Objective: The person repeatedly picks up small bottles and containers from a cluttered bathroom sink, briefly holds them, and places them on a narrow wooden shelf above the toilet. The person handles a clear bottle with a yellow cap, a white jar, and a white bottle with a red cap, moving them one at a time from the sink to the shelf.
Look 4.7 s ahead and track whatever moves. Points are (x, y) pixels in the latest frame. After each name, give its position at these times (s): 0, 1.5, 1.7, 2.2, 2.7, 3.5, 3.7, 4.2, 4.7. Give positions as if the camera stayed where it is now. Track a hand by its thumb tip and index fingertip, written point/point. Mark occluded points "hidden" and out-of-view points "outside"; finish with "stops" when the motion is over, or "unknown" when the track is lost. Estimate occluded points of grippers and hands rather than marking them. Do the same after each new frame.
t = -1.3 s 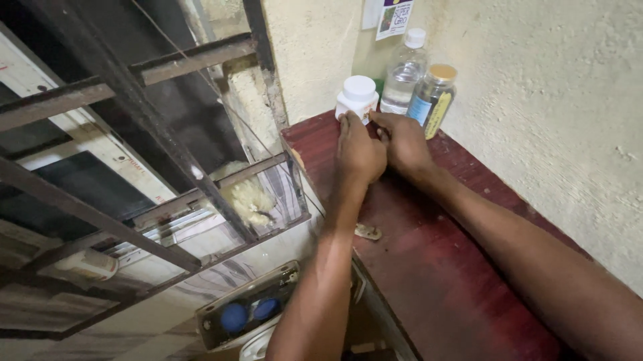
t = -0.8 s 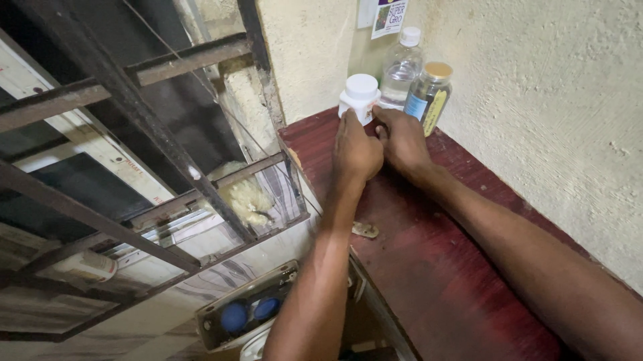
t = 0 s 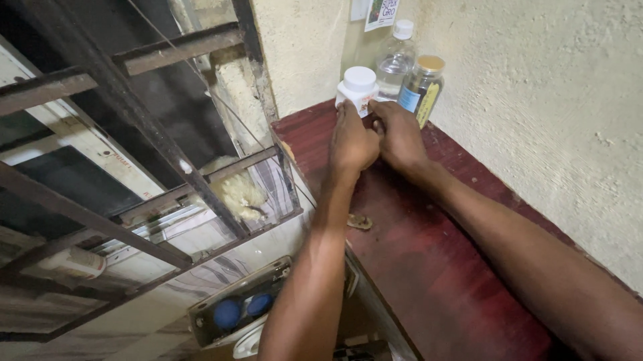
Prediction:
left hand: (376, 125)/(343, 101) (371, 141)/(348, 112) (383, 145)/(360, 114) (423, 201)/(395, 162) (446, 277)/(419, 214) (510, 352)/(478, 267) outside/(504, 293) outside/(526, 334) outside
right hand: (382, 124)/(373, 102) (390, 135)/(384, 116) (394, 143)/(389, 124) (431, 202)/(411, 177) (468, 253)/(443, 222) (552, 338)/(516, 280) outside/(526, 299) outside/(546, 341) outside

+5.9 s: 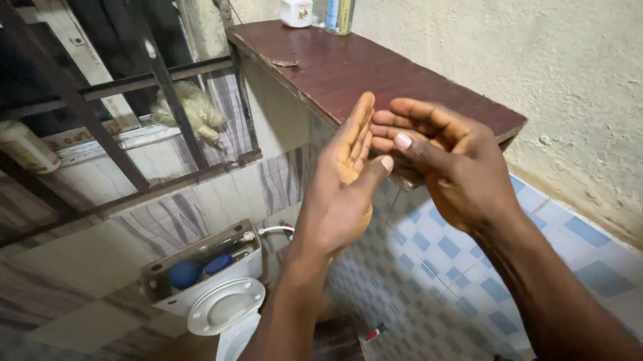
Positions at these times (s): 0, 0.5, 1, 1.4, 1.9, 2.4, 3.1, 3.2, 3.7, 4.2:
left hand: (387, 168)/(365, 100) (432, 217)/(409, 139) (520, 328)/(490, 239) outside/(520, 332) outside outside outside outside outside outside
right hand: (407, 137)/(397, 105) (457, 195)/(445, 151) (542, 312)/(525, 255) outside/(558, 346) outside outside outside outside outside outside

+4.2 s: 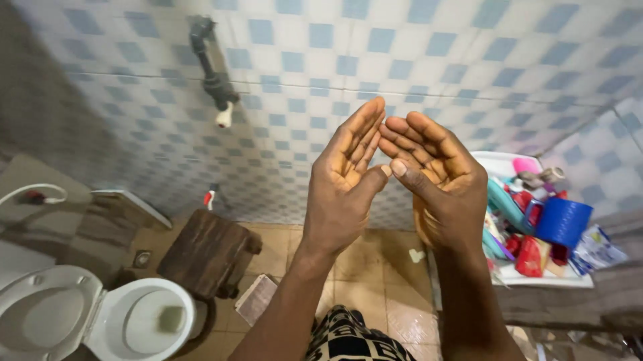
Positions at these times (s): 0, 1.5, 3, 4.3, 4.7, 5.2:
left hand: (385, 170)/(372, 102) (384, 148)/(383, 94) (413, 158)/(431, 115) (500, 207)/(503, 175) (476, 221)/(481, 190) (436, 234)/(454, 210)
right hand: (395, 163)/(413, 116) (401, 139)/(417, 106) (423, 154)/(453, 135) (504, 214)/(523, 193) (486, 220)/(502, 205) (469, 236)/(477, 224)

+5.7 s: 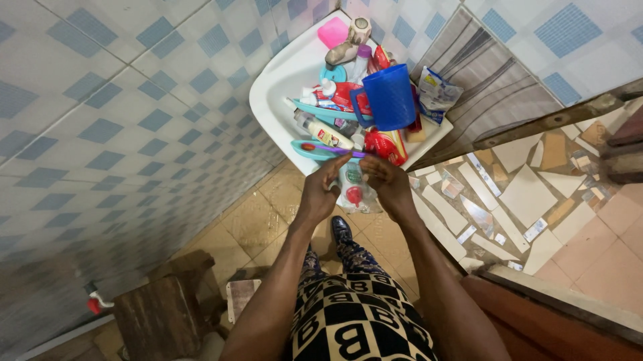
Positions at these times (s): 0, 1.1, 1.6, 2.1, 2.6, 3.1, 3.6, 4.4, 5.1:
white bottle with red cap in clear plastic wrap: (352, 182) (351, 164) (338, 162) (236, 190) (188, 181) (196, 149) (165, 179) outside outside
left hand: (338, 189)/(351, 155) (347, 175)/(340, 148) (333, 176)/(317, 139) (201, 220)/(179, 165) (186, 228)/(134, 160) (223, 213)/(118, 126) (213, 251)/(59, 176) outside outside
right hand: (369, 180)/(366, 157) (385, 152)/(369, 151) (352, 176)/(347, 142) (255, 183)/(257, 135) (210, 177)/(205, 125) (218, 127)/(200, 91) (181, 149)/(162, 112) outside outside

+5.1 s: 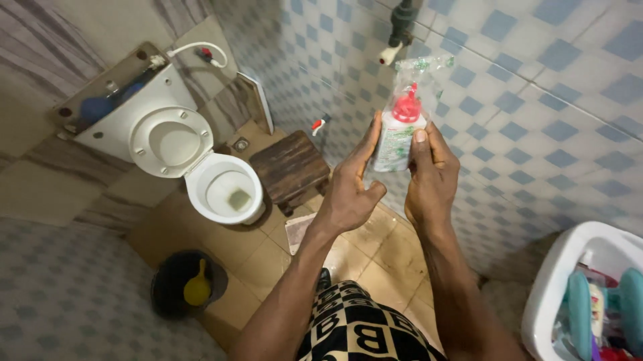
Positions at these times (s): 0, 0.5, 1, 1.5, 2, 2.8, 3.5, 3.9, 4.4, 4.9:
white bottle with red cap in clear plastic wrap: (399, 139) (323, 113) (268, 93) (214, 60) outside outside outside outside outside outside
left hand: (377, 185)/(375, 113) (313, 158)/(294, 88) (273, 143)/(229, 69) (226, 112)/(173, 41) (201, 36)/outside outside outside outside outside outside
right hand: (419, 134)/(413, 111) (339, 102)/(330, 88) (284, 79)/(273, 68) (226, 45)/(220, 27) outside outside outside outside outside outside

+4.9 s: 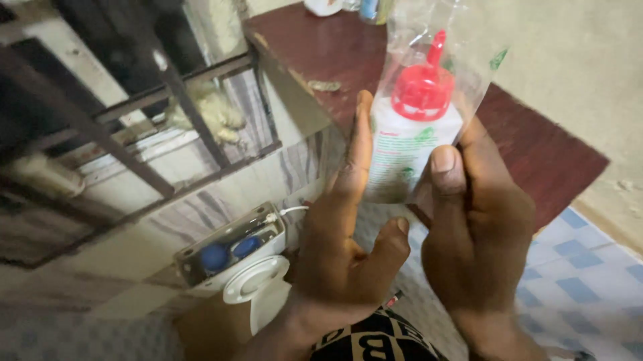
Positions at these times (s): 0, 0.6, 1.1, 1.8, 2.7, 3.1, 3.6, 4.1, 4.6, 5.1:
white bottle with red cap in clear plastic wrap: (407, 145) (404, 49) (390, 41) (394, 27) outside outside (388, 9) (398, 21) (402, 19) (407, 15)
left hand: (392, 225)/(354, 109) (384, 110)/(361, 35) (385, 79)/(360, 12) (384, 63)/(373, 2) (356, 13)/outside (362, 1)/outside (379, 18)/outside (384, 21)/outside (384, 22)/(390, 9) (391, 30)/(390, 11)
right hand: (447, 153)/(448, 98) (431, 45)/(422, 9) (407, 38)/(399, 13) (410, 15)/(405, 6) outside outside (400, 2)/outside (408, 17)/(419, 7) (410, 17)/(424, 9) (410, 12)/(423, 2)

